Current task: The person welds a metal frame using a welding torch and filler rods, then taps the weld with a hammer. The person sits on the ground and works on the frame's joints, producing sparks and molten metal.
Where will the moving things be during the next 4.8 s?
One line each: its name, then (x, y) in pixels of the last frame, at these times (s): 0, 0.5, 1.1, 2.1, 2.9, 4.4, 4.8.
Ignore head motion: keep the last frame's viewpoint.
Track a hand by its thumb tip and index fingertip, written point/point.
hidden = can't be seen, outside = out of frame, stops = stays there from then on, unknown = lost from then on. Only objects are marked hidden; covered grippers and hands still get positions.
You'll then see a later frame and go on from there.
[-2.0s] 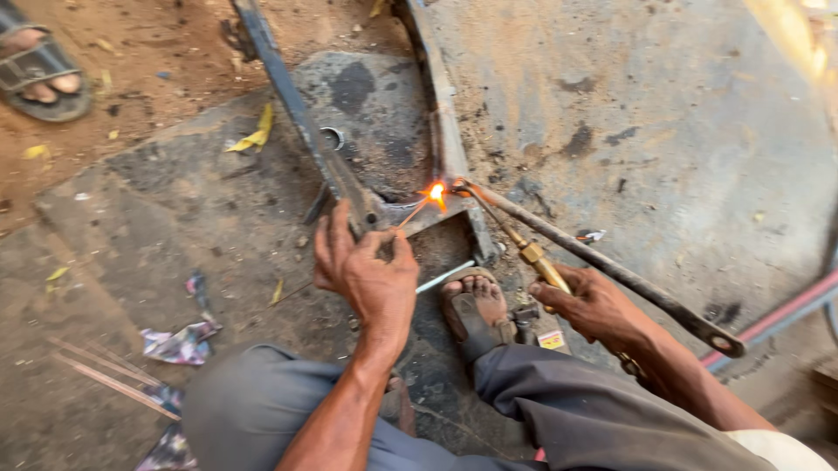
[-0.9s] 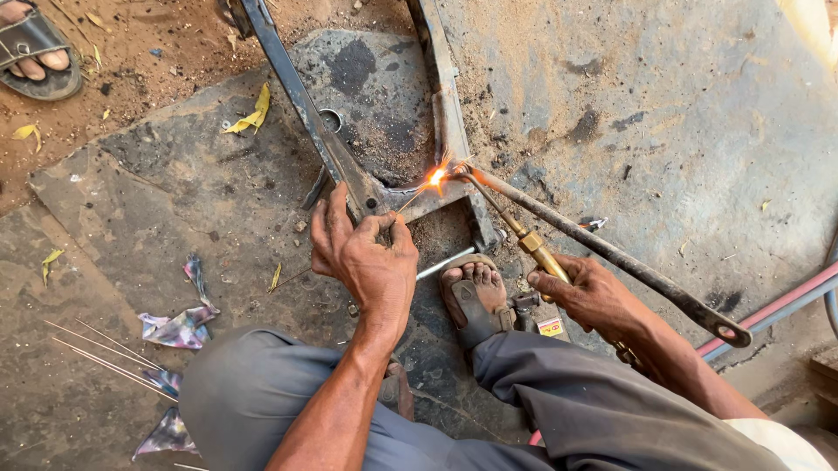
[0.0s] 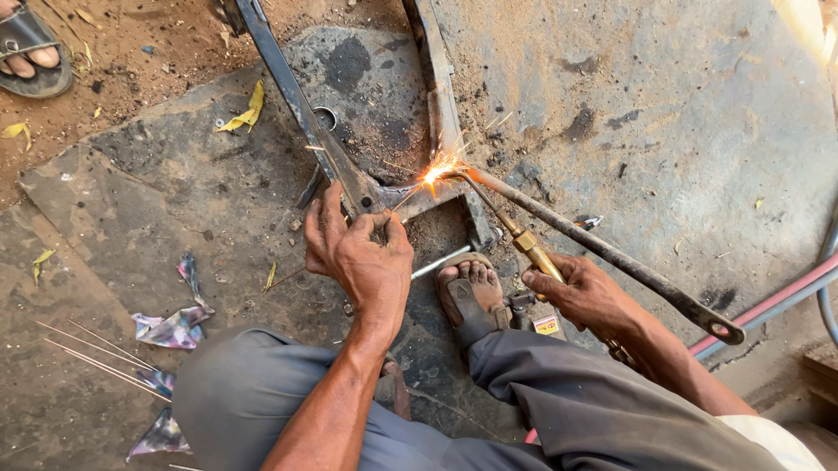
right hand: (525, 273)/(533, 290) (525, 279)/(529, 290) (523, 278)/(529, 294) (523, 276)/(520, 276) (522, 279)/(520, 279) (517, 278)/(522, 291) (518, 279)/(520, 289)

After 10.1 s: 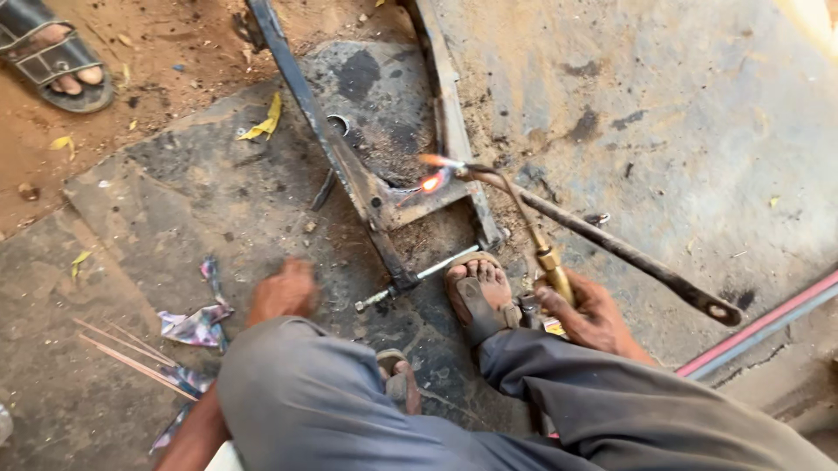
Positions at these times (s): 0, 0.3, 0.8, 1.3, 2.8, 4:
brass gas welding torch: (546, 258) (522, 271) (506, 277) (504, 275) (507, 275) (506, 263)
thin copper-coloured filler rod: hidden (106, 272) (328, 239) (326, 240) (321, 242) (330, 234)
left hand: (312, 280)/(300, 262) (115, 265)/(75, 258) (333, 236)/(316, 234) (334, 234)/(320, 235) (333, 235)/(318, 235) (333, 232)/(320, 229)
right hand: (545, 295)/(540, 289) (519, 304)/(511, 303) (504, 306)/(506, 312) (506, 305)/(507, 310) (509, 303)/(505, 307) (504, 294)/(508, 303)

